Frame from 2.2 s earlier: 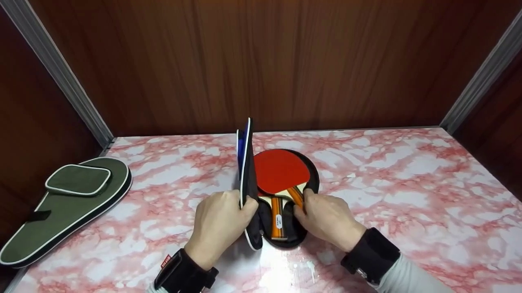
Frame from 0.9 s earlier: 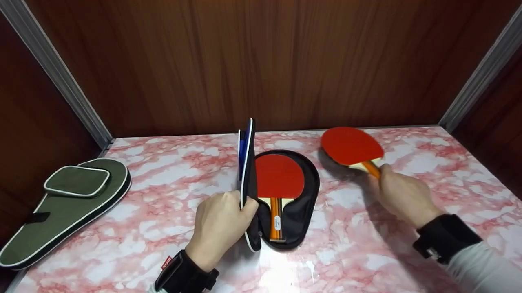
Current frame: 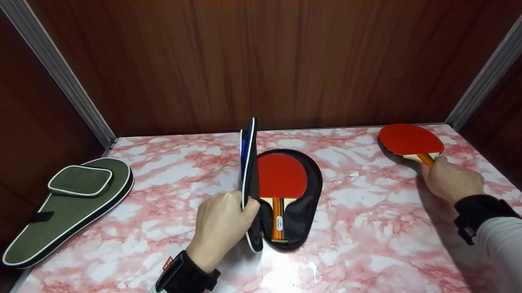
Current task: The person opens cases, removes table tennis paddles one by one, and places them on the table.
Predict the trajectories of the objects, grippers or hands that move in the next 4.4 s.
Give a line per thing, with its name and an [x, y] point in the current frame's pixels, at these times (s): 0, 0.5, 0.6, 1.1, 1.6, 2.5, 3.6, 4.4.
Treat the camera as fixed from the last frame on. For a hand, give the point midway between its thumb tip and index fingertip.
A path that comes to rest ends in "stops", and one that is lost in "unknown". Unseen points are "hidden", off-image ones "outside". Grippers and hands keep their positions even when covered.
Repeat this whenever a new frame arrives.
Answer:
red table tennis paddle: [412, 142] [417, 145] [417, 145] [415, 145] [414, 147] [412, 155] stops

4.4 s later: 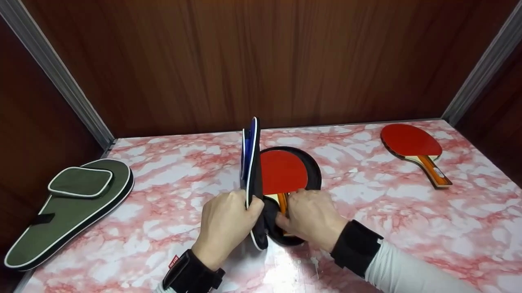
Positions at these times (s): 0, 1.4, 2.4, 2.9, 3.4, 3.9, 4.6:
red table tennis paddle: [281, 177] [286, 167] [339, 149] [388, 135] [415, 134] [416, 139] [414, 138]
right hand: [292, 213] [314, 187] [372, 174] [416, 161] [443, 158] stops

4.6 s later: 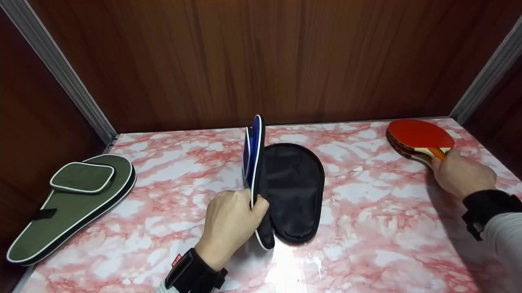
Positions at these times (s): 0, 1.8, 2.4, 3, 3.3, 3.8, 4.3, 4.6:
blue paddle case: [259, 177] [260, 177] [276, 171] [289, 176] [294, 180] [295, 185] [293, 179] [264, 166]
left hand: [258, 204] [259, 204] [283, 198] [304, 193] [310, 195] [322, 214] [304, 211] [278, 191]
right hand: [451, 161] [452, 171] [416, 156] [358, 163] [354, 165] [350, 168] [346, 169] [345, 169]

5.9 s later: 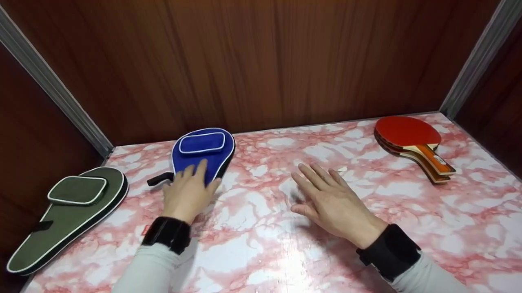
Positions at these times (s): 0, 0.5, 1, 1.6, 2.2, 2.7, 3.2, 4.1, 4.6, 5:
green paddle case: [73, 213] [73, 213] [73, 213] [74, 214] [76, 213] [92, 214] [121, 229] [222, 254] [251, 233] [266, 215]
left hand: [215, 165] [143, 171] [121, 190] [114, 203] [110, 203] [126, 208] [162, 213] [270, 249] [273, 245] [284, 230]

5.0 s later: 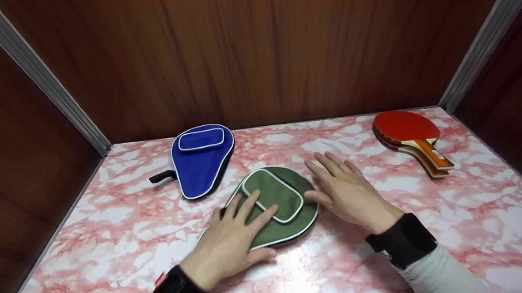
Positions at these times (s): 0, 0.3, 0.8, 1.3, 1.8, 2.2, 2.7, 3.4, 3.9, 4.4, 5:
green paddle case: [263, 212] [276, 199] [273, 195] [272, 195] [273, 195] [276, 200] [276, 201] [276, 200] [275, 200] stops
left hand: [282, 226] [289, 214] [288, 211] [287, 211] [286, 211] [286, 215] [286, 215] [285, 216] [285, 215] [286, 214] [287, 210]
right hand: [310, 175] [313, 172] [310, 155] [294, 155] [295, 157] [299, 159] [298, 161] [311, 162] [325, 167] [335, 177] [338, 184]

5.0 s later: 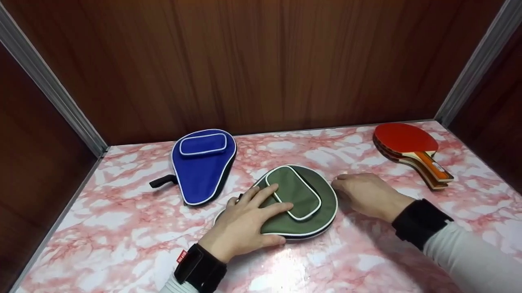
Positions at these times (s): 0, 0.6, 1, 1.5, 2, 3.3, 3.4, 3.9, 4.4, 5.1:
green paddle case: [280, 205] [279, 204] [277, 202] [278, 194] [275, 191] [275, 190] [276, 190] [278, 189] [281, 184] [281, 184]
right hand: [342, 193] [342, 211] [341, 210] [334, 179] [329, 174] [323, 203] [321, 206] [315, 203] [323, 186] [324, 193]

